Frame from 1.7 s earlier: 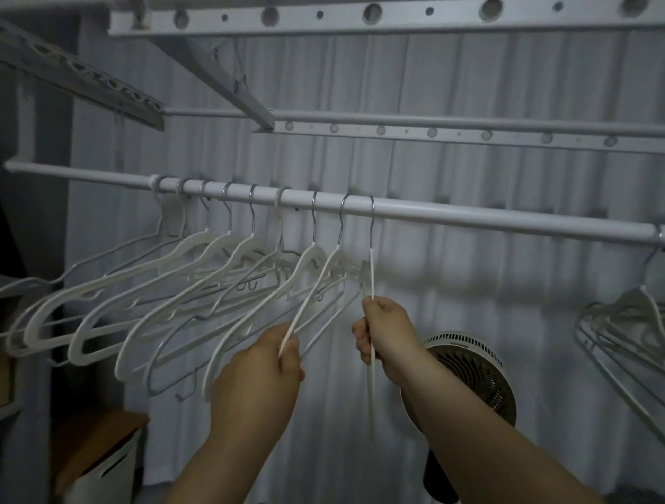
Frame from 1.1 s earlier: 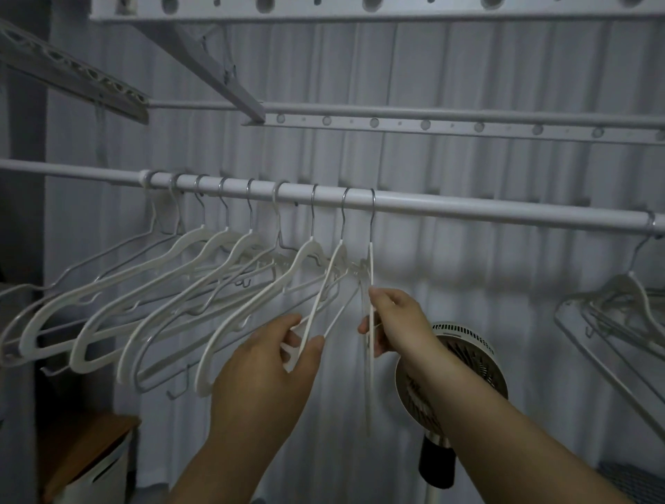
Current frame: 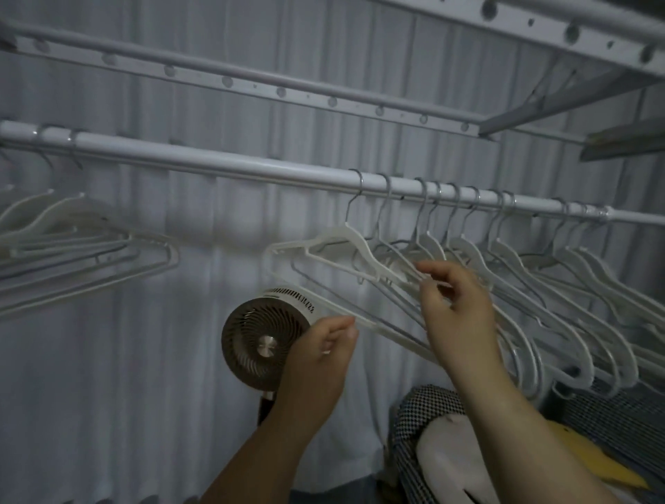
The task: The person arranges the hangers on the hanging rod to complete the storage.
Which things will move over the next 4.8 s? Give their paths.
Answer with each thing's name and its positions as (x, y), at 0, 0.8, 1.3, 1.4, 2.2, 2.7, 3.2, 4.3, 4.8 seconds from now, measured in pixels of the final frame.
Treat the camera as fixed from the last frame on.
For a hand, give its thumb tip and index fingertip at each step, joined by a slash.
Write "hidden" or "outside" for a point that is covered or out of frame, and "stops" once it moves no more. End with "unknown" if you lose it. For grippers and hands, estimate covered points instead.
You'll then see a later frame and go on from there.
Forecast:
white plastic hanger: (355, 281) (365, 290) (332, 290) (318, 287) (141, 260) (109, 259) (126, 261) (92, 264) (92, 264)
gray wire hanger: (393, 289) (396, 296) (366, 304) (355, 305) (201, 288) (180, 288) (180, 291) (127, 281) (127, 281)
gray wire hanger: (436, 291) (436, 291) (436, 291) (436, 291) (436, 291) (436, 291) (436, 291) (436, 291) (443, 307)
white plastic hanger: (462, 286) (462, 286) (462, 286) (462, 286) (462, 286) (462, 286) (462, 286) (462, 286) (434, 303)
left hand: (352, 321)/(361, 311) (408, 305)/(417, 322) (326, 318)/(342, 310) (301, 310)/(314, 293) (28, 277)/(56, 285) outside outside/(17, 267) (417, 332)/(429, 347) (454, 351)/(467, 383)
right hand: (420, 274)/(410, 262) (391, 292)/(385, 300) (355, 284)/(342, 275) (341, 281)/(329, 271) (152, 268)/(159, 251) (116, 267)/(122, 253) (113, 264)/(110, 255) (456, 275)/(446, 259) (431, 303)/(430, 285)

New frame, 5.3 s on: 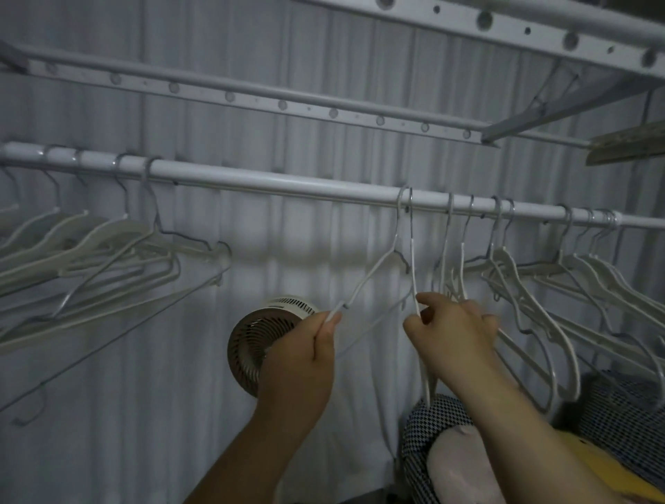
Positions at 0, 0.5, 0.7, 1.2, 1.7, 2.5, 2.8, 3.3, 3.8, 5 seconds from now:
gray wire hanger: (372, 296) (233, 278) (167, 271) (113, 275) (133, 288) (164, 288) (151, 283) (154, 303) stops
white plastic hanger: (418, 312) (281, 298) (223, 292) (162, 289) (180, 293) (223, 298) (214, 300) (208, 292) stops
gray wire hanger: (441, 293) (441, 293) (441, 293) (441, 293) (441, 293) (441, 293) (441, 293) (441, 293) (441, 293) (397, 295)
white plastic hanger: (461, 286) (461, 286) (461, 286) (461, 286) (461, 286) (461, 286) (461, 286) (461, 286) (461, 286) (427, 309)
left hand: (326, 310)/(344, 332) (184, 306)/(225, 290) (129, 308)/(156, 314) (38, 323)/(95, 300) (58, 315)/(85, 289) (89, 315)/(113, 286) (85, 310)/(92, 276) (42, 323)/(75, 294) (274, 395)/(302, 377) (382, 323)/(389, 308)
right hand: (413, 301)/(413, 279) (302, 293)/(309, 265) (248, 294)/(257, 265) (173, 304)/(185, 270) (182, 303)/(189, 271) (214, 314)/(218, 282) (203, 311)/(204, 285) (211, 291)/(221, 277) (378, 315)/(370, 303) (414, 319)/(415, 287)

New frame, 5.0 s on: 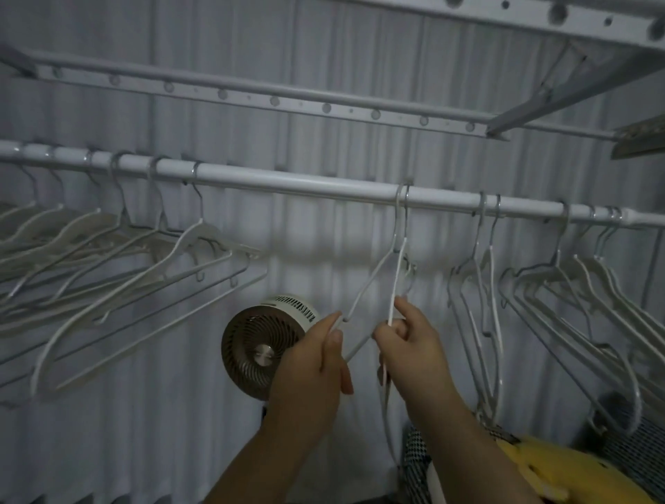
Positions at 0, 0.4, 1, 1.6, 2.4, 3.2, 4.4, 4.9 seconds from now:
gray wire hanger: (372, 296) (278, 289) (214, 290) (206, 291) (205, 300) stops
white plastic hanger: (393, 312) (309, 299) (260, 298) (255, 303) (243, 297) stops
gray wire hanger: (470, 322) (470, 322) (470, 322) (470, 322) (470, 322) (470, 322) (374, 305) (290, 301)
white plastic hanger: (494, 317) (494, 317) (494, 317) (494, 317) (494, 317) (494, 317) (416, 310) (334, 298)
left hand: (333, 325)/(347, 308) (223, 319)/(251, 302) (127, 320)/(150, 290) (114, 324)/(136, 294) (75, 313)/(109, 277) (563, 379)/(564, 362) (386, 346)/(407, 324) (273, 344)/(300, 319)
right hand: (374, 322)/(382, 287) (286, 319)/(292, 281) (235, 318)/(233, 277) (228, 317)/(225, 282) (246, 291)/(262, 274) (578, 322)/(562, 295) (419, 316)/(412, 286) (330, 315)/(315, 287)

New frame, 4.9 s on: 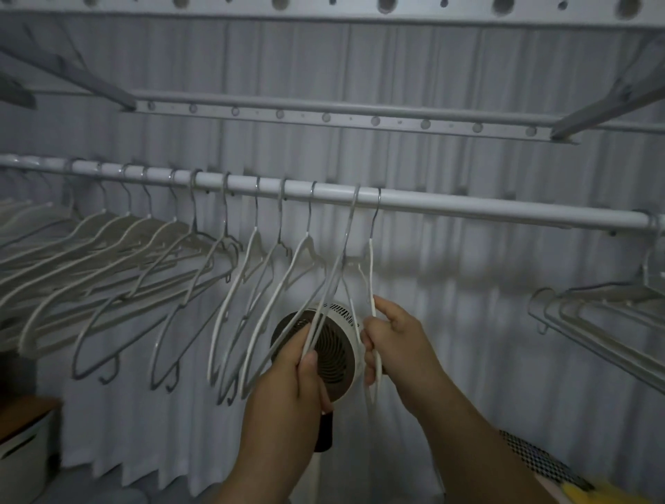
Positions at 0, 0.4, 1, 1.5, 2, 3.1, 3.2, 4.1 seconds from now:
white plastic hanger: (372, 307) (374, 311) (389, 316) (376, 309) stops
gray wire hanger: (618, 333) (618, 333) (618, 333) (618, 333) (618, 333) (650, 356) (639, 354) (528, 322)
white plastic hanger: outside outside outside outside outside outside outside (574, 342)
left hand: (308, 344)/(332, 322) (302, 346)/(325, 318) (315, 353)/(323, 313) (337, 358)/(345, 319) outside outside outside (573, 367)/(554, 332)
right hand: (364, 321)/(352, 294) (365, 319)/(351, 297) (376, 320)/(381, 293) (416, 310)/(415, 297) outside outside outside (596, 347)/(566, 338)

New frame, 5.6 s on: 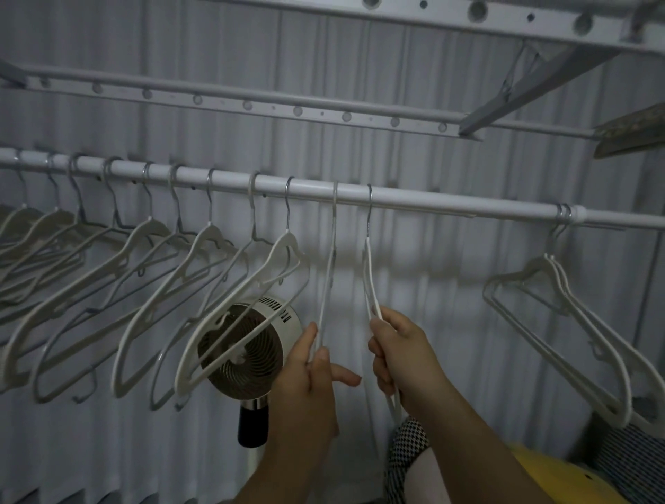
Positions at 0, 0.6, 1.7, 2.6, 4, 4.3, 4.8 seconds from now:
gray wire hanger: (327, 301) (320, 314) stops
white plastic hanger: (377, 312) (353, 311) stops
white plastic hanger: (561, 327) (561, 327) (647, 339) (510, 319) (402, 306) (401, 306) (394, 307)
white plastic hanger: (584, 327) (584, 327) (621, 334) (506, 327) (437, 315) stops
left hand: (320, 343)/(311, 306) (349, 352)/(351, 322) outside (512, 353)/(555, 369) (397, 345)/(408, 337) (396, 349)/(402, 332) (388, 352)/(393, 333)
right hand: (370, 316)/(357, 310) (393, 310)/(393, 294) (645, 351)/(615, 347) (509, 341)/(484, 312) (435, 337)/(419, 310) (441, 337)/(428, 310) (436, 330)/(430, 307)

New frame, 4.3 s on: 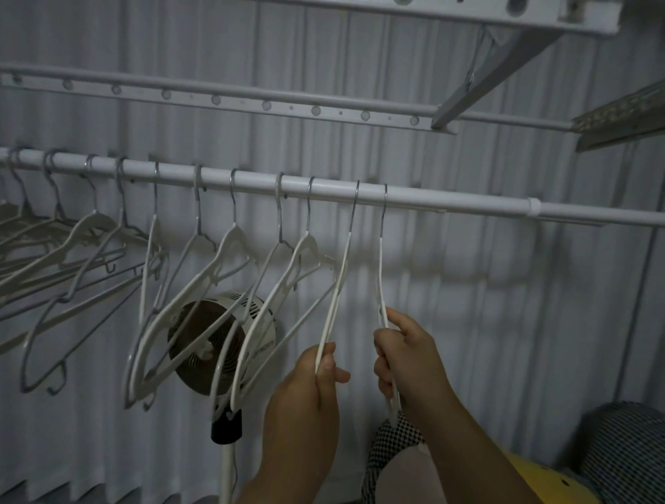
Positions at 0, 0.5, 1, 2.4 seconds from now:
white plastic hanger: (335, 301) (327, 302) (313, 308) (371, 315)
white plastic hanger: (384, 312) (380, 314) (387, 320) (429, 315)
left hand: (316, 346)/(330, 328) (306, 349)/(320, 329) (311, 349)/(311, 329) (373, 357)/(383, 352)
right hand: (375, 334)/(369, 306) (369, 327)/(371, 303) (374, 319)/(378, 308) (405, 341)/(397, 329)

